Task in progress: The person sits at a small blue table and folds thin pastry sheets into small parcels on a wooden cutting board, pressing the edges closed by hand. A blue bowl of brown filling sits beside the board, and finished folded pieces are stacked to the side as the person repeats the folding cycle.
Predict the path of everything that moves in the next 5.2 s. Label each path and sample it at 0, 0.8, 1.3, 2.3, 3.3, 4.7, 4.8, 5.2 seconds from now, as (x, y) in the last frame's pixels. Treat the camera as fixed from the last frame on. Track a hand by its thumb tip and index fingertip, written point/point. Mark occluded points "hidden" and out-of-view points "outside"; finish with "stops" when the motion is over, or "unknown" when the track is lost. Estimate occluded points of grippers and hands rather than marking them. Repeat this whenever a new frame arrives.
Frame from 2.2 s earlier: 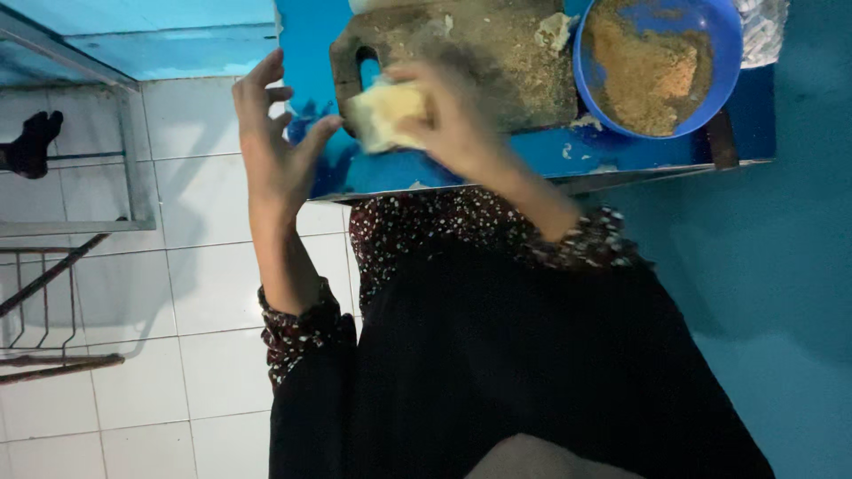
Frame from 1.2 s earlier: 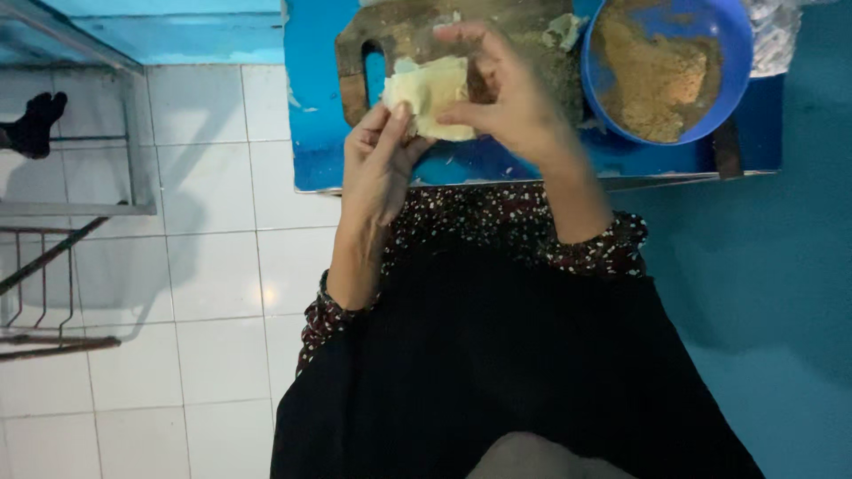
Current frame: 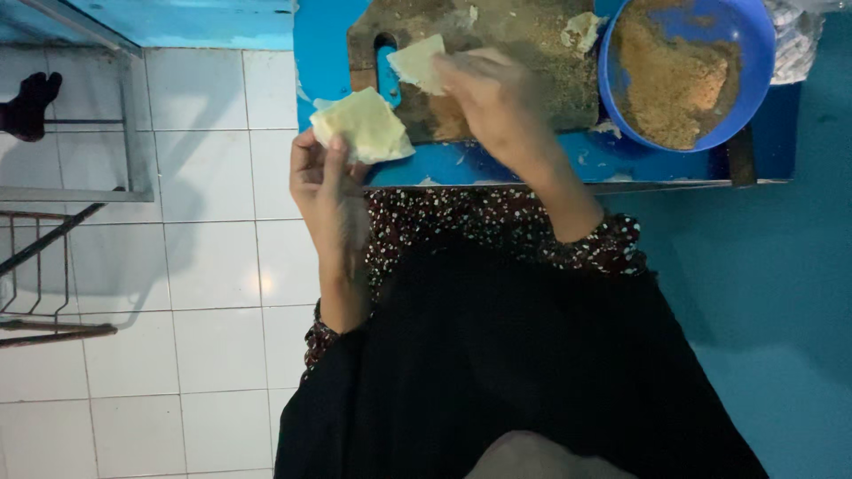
stack of pale yellow pastry sheets: (362, 128) (411, 114) (389, 119) (349, 132) (332, 120) stops
thin pale pastry sheet: hidden hidden (448, 102) (447, 92) (431, 83) (494, 34) (499, 27) hidden
thin pale pastry wrapper: hidden hidden hidden hidden (366, 116) (347, 114) (352, 110) (397, 105)
left hand: (337, 137)/(326, 126) (414, 131)/(393, 114) (379, 130)/(367, 117) (350, 139)/(316, 94) (374, 126)/(367, 136) (344, 127)/(348, 132) (349, 125)/(352, 123) (394, 123)/(394, 118)
right hand: (450, 83)/(436, 61) (431, 138)/(439, 131) (465, 100)/(466, 96) (469, 96)/(474, 89) (434, 112)/(438, 93) (510, 24)/(505, 25) (510, 26)/(507, 24) (461, 97)/(452, 73)

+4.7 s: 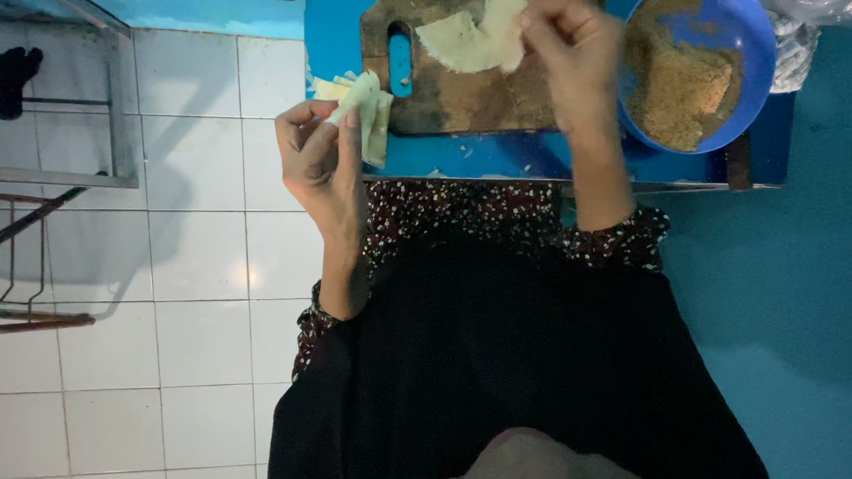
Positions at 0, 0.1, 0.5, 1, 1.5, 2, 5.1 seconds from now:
thin pale pastry wrapper: (355, 102) (360, 99) (408, 94) (467, 120) (457, 128) (454, 138) (449, 59)
left hand: (352, 115)/(355, 120) (357, 114)/(360, 112) (403, 114)/(403, 109) (447, 126)/(445, 112) (444, 104)/(442, 101) (455, 153)/(434, 107) (443, 109)/(459, 78)
right hand: (520, 20)/(515, 21) (520, 22)/(517, 20) (470, 91)/(462, 66) (478, 141)/(479, 109) (476, 120)/(475, 96) (469, 145)/(472, 100) (510, 43)/(457, 38)

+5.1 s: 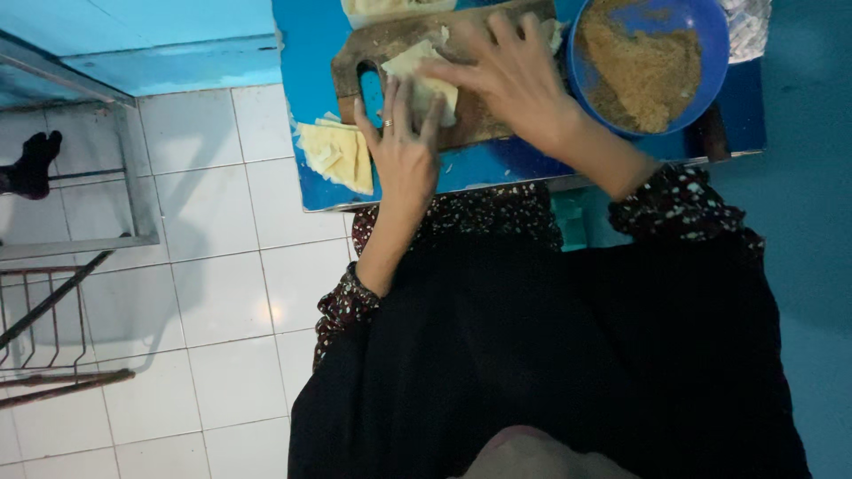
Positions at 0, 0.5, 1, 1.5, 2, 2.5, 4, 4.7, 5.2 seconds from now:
left hand: (425, 128)/(435, 97) (423, 125)/(434, 99) (432, 132)/(434, 104) (422, 135)/(424, 109) (395, 136)/(401, 111) (399, 134)/(385, 119) (422, 116)/(417, 97) (426, 114)/(417, 102) (418, 131)/(422, 117)

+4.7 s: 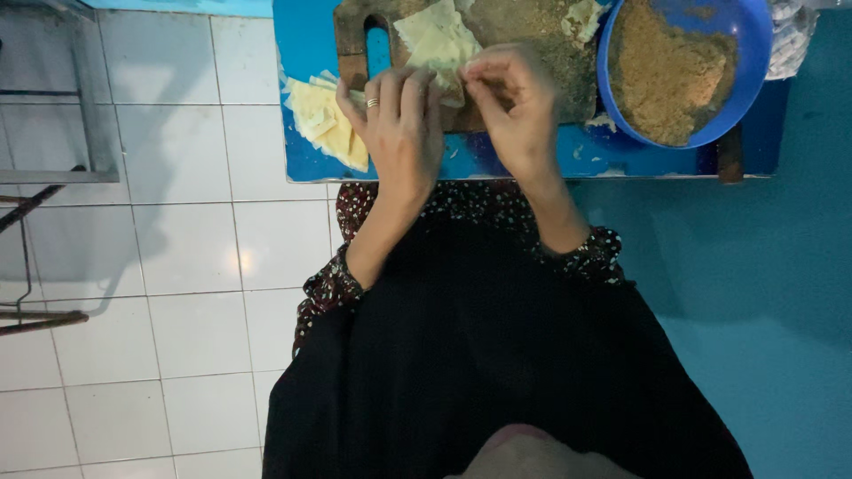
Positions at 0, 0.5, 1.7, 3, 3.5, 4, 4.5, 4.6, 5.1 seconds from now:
thin pale pastry wrapper: (438, 47) (437, 45) (442, 45) (435, 34) (432, 27) (434, 34) (444, 43) (440, 34) (490, 29)
left hand: (432, 86)/(425, 72) (422, 105)/(428, 90) (422, 77)/(415, 78) (430, 66)/(430, 50) (428, 66)/(432, 41) (420, 62)/(422, 15) (432, 68)/(406, 33) (430, 69)/(403, 34) (446, 80)/(393, 13)
right hand: (468, 79)/(473, 69) (465, 82)/(464, 70) (463, 88)/(475, 73) (463, 68)/(472, 62) (458, 51)/(469, 51) (468, 47)/(455, 6) (460, 32)/(464, 17) (459, 34)/(463, 19) (502, 45)/(493, 33)

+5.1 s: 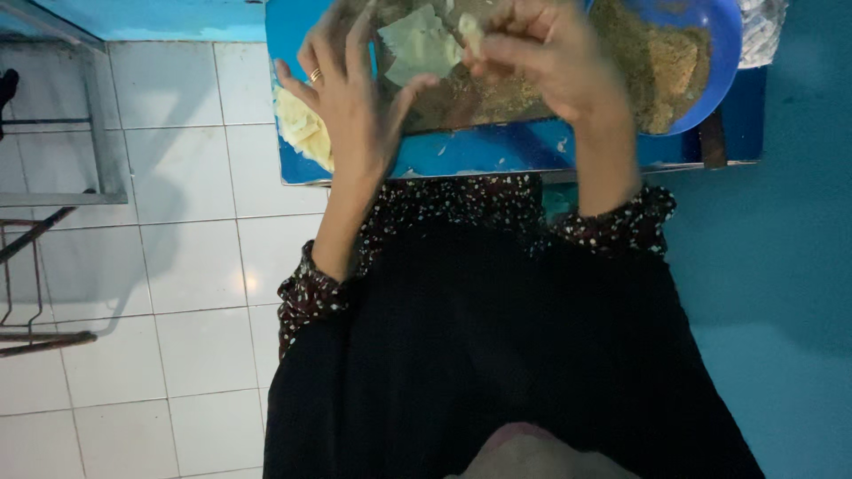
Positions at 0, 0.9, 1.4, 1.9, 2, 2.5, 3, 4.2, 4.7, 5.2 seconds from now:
thin pale pastry wrapper: (470, 32) (417, 110) (411, 110) (410, 113) (416, 121) (425, 138) (426, 142) (431, 139) hidden hidden
left hand: (433, 83)/(378, 21) (416, 115)/(406, 86) (418, 119)/(400, 88) (417, 118)/(401, 87) (418, 125)/(412, 94) (423, 143)/(423, 128) (423, 141)/(406, 121) (428, 138)/(408, 122) (425, 117)/(400, 86) (391, 77)/(378, 65)
right hand: (483, 47)/(475, 36) (450, 113)/(445, 100) (431, 111)/(435, 101) (448, 125)/(453, 79) (470, 105)/(477, 61) (445, 122)/(438, 88) (445, 132)/(441, 103) (444, 132)/(444, 92) (441, 113)/(431, 72) unknown

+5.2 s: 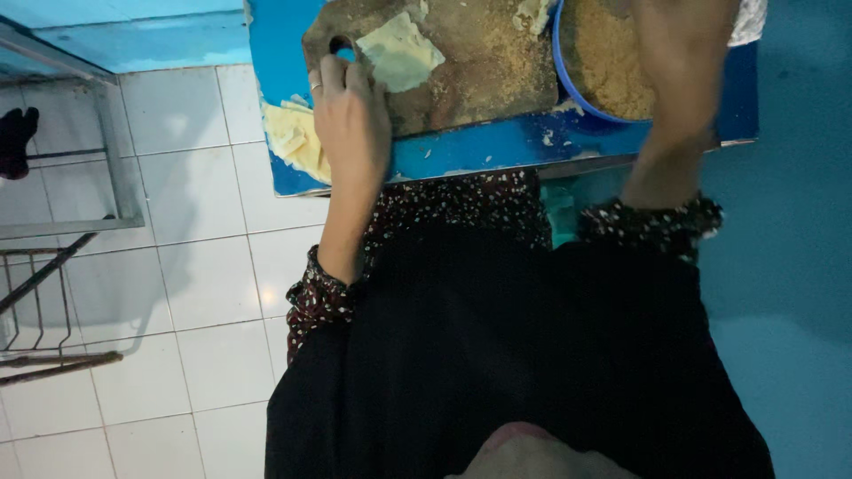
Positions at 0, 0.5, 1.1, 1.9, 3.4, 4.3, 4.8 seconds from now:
thin pale pastry sheet: (399, 52) (399, 52) (399, 52) (399, 52) (407, 77) (403, 70) (401, 65)
left hand: (379, 85)/(365, 74) (379, 69)/(356, 52) (374, 89)/(362, 77) (378, 87)/(365, 67) (406, 109)/(404, 81) (395, 115)/(396, 91) (396, 97)/(393, 86)

